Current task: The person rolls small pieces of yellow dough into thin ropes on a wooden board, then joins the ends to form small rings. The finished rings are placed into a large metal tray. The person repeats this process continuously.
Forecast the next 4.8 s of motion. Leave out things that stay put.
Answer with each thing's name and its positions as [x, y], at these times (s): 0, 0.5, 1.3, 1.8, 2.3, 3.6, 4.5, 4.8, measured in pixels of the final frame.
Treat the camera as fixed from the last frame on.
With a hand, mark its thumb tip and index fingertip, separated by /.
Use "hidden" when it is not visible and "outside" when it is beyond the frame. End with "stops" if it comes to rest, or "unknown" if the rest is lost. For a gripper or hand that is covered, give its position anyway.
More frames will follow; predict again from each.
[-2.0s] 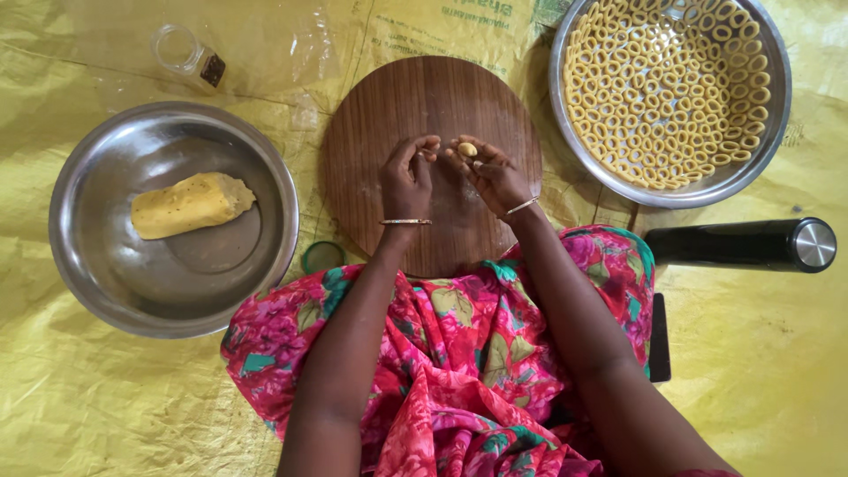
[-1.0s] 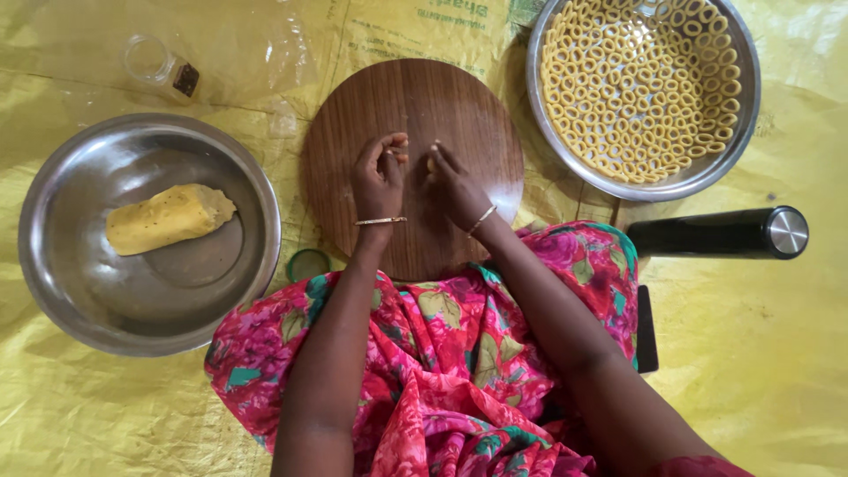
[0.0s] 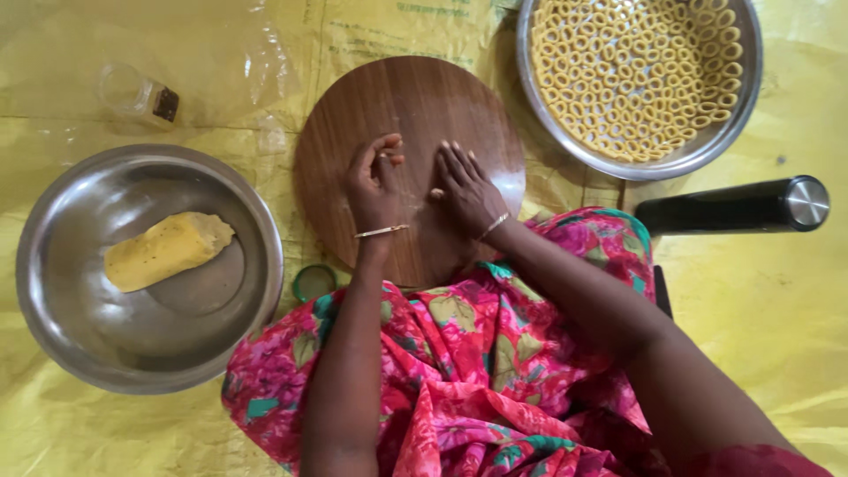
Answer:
left hand: [382, 154]/[392, 140] [374, 151]/[383, 136] [371, 149]/[378, 136] [367, 152]/[373, 142] [368, 147]/[375, 136] [368, 147]/[375, 138] [381, 147]/[388, 137] [383, 148]/[390, 138]
right hand: [437, 194]/[442, 155] [403, 159]/[422, 106] [388, 175]/[401, 128] [461, 187]/[452, 159] [369, 90]/[375, 45] [435, 157]/[425, 148] [416, 224]/[433, 173] [404, 132]/[420, 87]

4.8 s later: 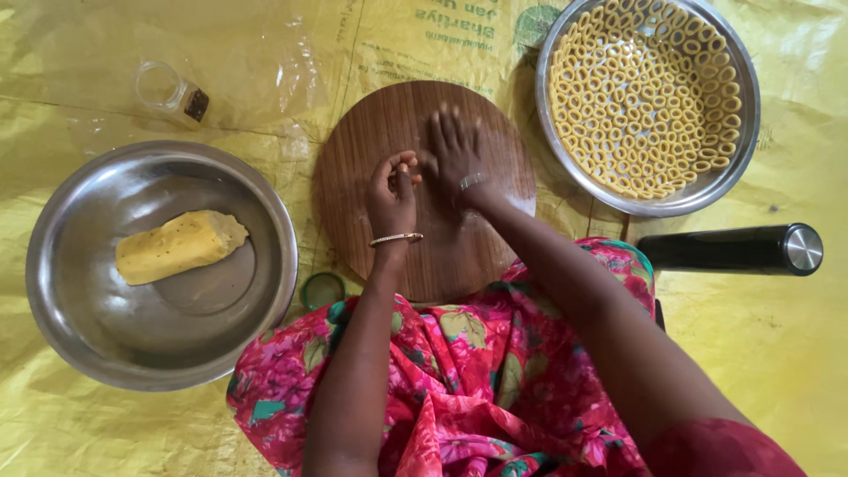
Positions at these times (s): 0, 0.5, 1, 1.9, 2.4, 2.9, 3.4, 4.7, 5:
small piece of yellow dough: hidden [465, 190] [457, 189] [454, 208] [450, 192] [447, 203] hidden hidden [470, 171]
right hand: [421, 151]/[439, 111] [433, 225]/[424, 200] [460, 222]/[451, 198] [427, 263]/[425, 215] [412, 227]/[403, 192] [456, 214]/[449, 187] [397, 158]/[406, 113] [455, 186]/[448, 172] [462, 190]/[476, 146]

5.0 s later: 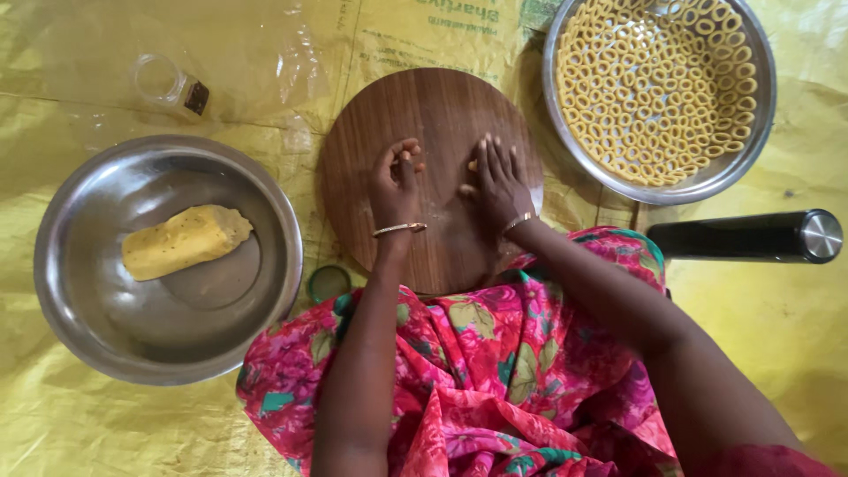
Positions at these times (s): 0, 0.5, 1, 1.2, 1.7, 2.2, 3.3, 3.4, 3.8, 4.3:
small piece of yellow dough: [473, 166] [465, 173] [458, 180] [455, 183] hidden hidden hidden hidden hidden hidden
right hand: [465, 185]/[480, 140] [429, 203]/[455, 158] [425, 98]/[451, 59] [406, 211]/[415, 166] [456, 205]/[450, 178] [453, 126]/[483, 91] [451, 176]/[445, 159] [466, 174]/[463, 162] [452, 117]/[464, 75] [427, 208]/[432, 164]

